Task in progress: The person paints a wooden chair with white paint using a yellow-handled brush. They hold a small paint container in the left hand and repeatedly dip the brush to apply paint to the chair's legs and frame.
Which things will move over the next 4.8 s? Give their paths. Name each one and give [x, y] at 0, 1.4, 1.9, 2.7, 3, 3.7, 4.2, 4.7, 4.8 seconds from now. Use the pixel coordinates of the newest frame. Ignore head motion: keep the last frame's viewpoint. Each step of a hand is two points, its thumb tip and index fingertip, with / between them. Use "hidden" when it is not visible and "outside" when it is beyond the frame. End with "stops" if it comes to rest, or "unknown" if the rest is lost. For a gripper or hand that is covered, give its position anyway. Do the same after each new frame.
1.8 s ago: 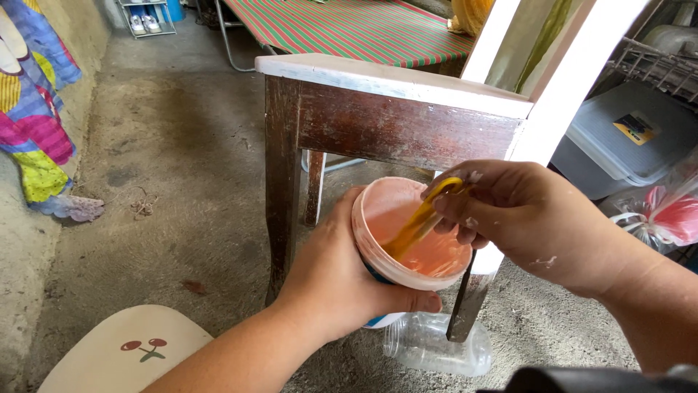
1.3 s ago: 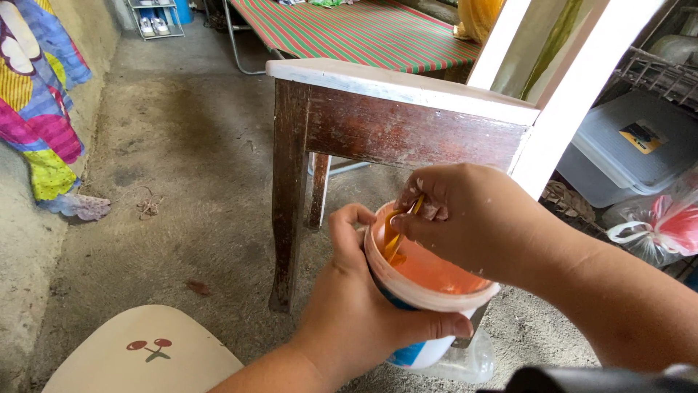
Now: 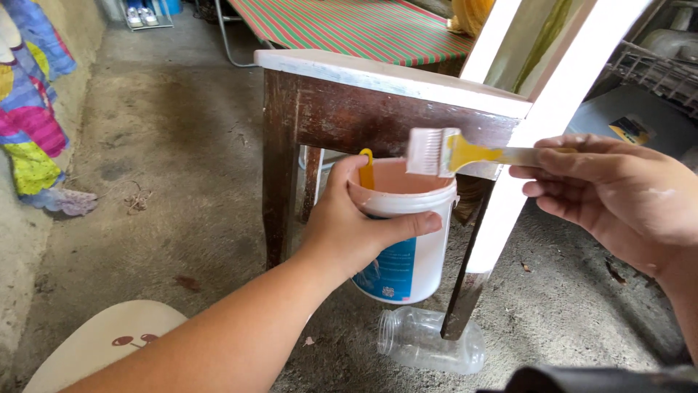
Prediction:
white paint tub with blue label: [401, 229] [405, 232] [383, 217] [366, 206] [360, 226] [351, 244] [322, 253] [316, 253] [323, 253]
yellow-handled paintbrush: [469, 154] [488, 138] [534, 156] [523, 155] [499, 138] [549, 153] [328, 102] [412, 121] [456, 133]
yellow plastic stirrer: [366, 171] [372, 173] [362, 165] [340, 154] [333, 173] [326, 191] [290, 201] [286, 200] [293, 201]
left hand: [432, 226]/[362, 160] [434, 223]/[364, 162] [407, 229]/[363, 150] [386, 215]/[338, 138] [379, 237]/[330, 156] [370, 254]/[321, 174] [340, 261]/[293, 184] [334, 258]/[293, 185] [340, 259]/[295, 185]
right hand: [553, 149]/[534, 152] [537, 154]/[549, 159] [584, 174]/[595, 179] [533, 160]/[559, 155] [490, 160]/[504, 148] [576, 159]/[583, 158] [337, 113]/[350, 107] [436, 130]/[442, 129] [478, 143]/[484, 140]

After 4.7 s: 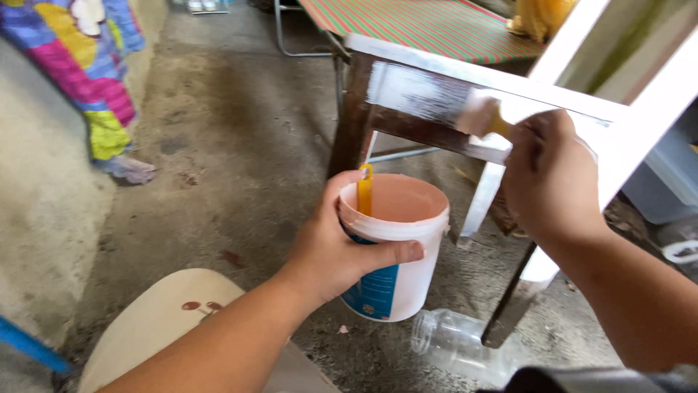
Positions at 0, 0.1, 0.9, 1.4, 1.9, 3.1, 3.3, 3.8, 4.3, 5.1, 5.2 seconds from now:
white paint tub with blue label: [390, 247] [396, 248] [395, 260] [403, 234] [397, 215] [396, 203] stops
yellow-handled paintbrush: [496, 122] [544, 139] [562, 145] [435, 105] [449, 126] [618, 156] [620, 163] [628, 146] [612, 149] [612, 150] [581, 138]
yellow plastic stirrer: [364, 191] [370, 192] [372, 204] [382, 182] [382, 174] [386, 156] stops
left hand: [414, 255]/[367, 177] [418, 256]/[369, 176] [421, 268]/[370, 189] [419, 243]/[375, 168] [412, 238]/[376, 156] [411, 217]/[377, 142] [413, 212]/[377, 139] [415, 209]/[375, 137] [414, 210]/[375, 138] stops
right hand: [524, 134]/[529, 133] [571, 151]/[577, 149] [590, 154]/[595, 160] [466, 114]/[450, 119] [487, 134]/[474, 142] [668, 182]/[638, 183] [671, 192]/[646, 192] [687, 170]/[658, 173] [662, 175]/[643, 179] [669, 177]/[654, 174] [634, 159]/[619, 160]

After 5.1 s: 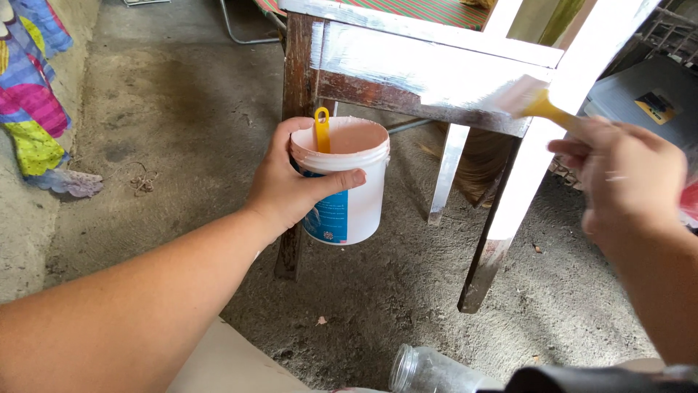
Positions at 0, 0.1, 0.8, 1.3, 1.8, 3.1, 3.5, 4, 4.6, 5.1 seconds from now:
yellow-handled paintbrush: [540, 105] [510, 95] [490, 111] [580, 121] [471, 112] [554, 135] [529, 122] [566, 120] [559, 137] [474, 95]
right hand: [591, 123]/[580, 123] [558, 110]/[546, 113] [520, 116]/[517, 129] [611, 130]/[601, 142] [509, 133]/[502, 141] [587, 143]/[584, 153] [575, 138]/[571, 149] [599, 125]/[599, 150] [592, 148]/[592, 170] [516, 107]/[507, 119]

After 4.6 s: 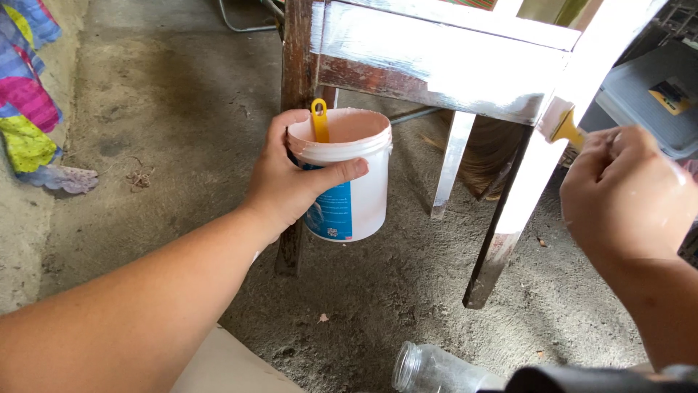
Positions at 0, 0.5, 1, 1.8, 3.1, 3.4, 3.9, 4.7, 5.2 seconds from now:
yellow-handled paintbrush: [568, 129] [481, 86] [515, 94] [417, 64] [359, 41] [357, 41] [359, 42] [379, 45] [506, 85]
right hand: [603, 141]/[603, 163] [525, 98]/[514, 111] [571, 100]/[557, 115] [451, 65]/[446, 77] [390, 28]/[390, 49] [386, 25]/[384, 49] [389, 31]/[388, 54] [413, 46]/[406, 57] [555, 97]/[550, 99]

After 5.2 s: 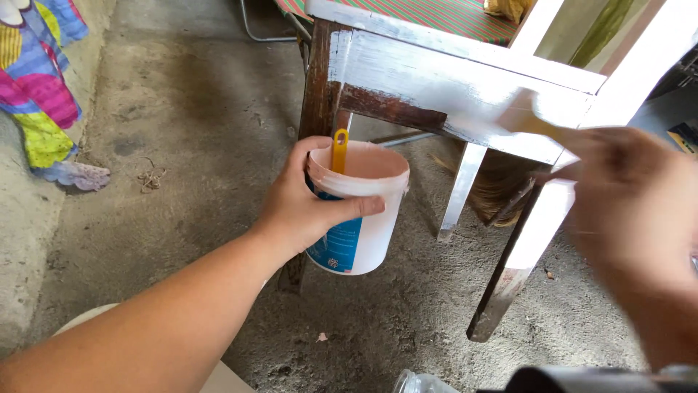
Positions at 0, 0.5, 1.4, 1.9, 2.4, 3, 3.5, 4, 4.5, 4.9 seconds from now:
yellow-handled paintbrush: [534, 122] [441, 118] [376, 105] [554, 148] [494, 129] [470, 128] [417, 110] [598, 152] [581, 153] [567, 164]
right hand: [587, 140]/[580, 140] [476, 130]/[471, 145] [406, 118]/[393, 104] [582, 173]/[570, 150] [526, 152]/[528, 141] [503, 154]/[501, 148] [453, 135]/[452, 122] [642, 169]/[637, 162] [626, 185]/[619, 185] [619, 200]/[619, 201]

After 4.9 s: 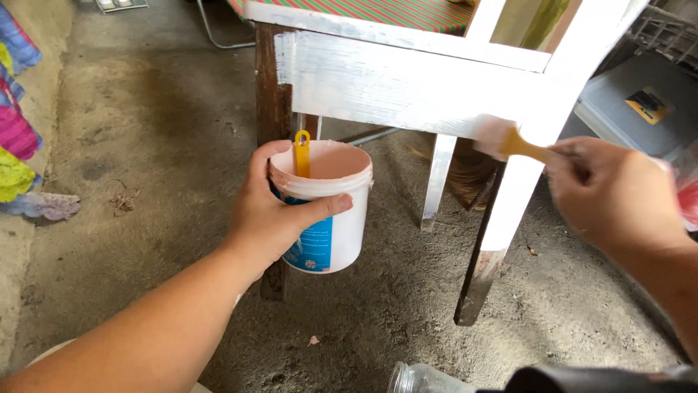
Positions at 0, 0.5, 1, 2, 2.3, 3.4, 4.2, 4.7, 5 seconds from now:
yellow-handled paintbrush: [515, 144] [319, 89] [529, 136] [582, 112] [537, 136] [523, 96] [523, 87] [510, 101] [480, 89]
right hand: [563, 173]/[565, 174] [344, 101]/[352, 97] [538, 144]/[552, 143] [611, 140]/[602, 140] [595, 148]/[582, 149] [524, 139]/[523, 137] [525, 131]/[524, 130] [519, 146]/[500, 146] [474, 120]/[466, 119]

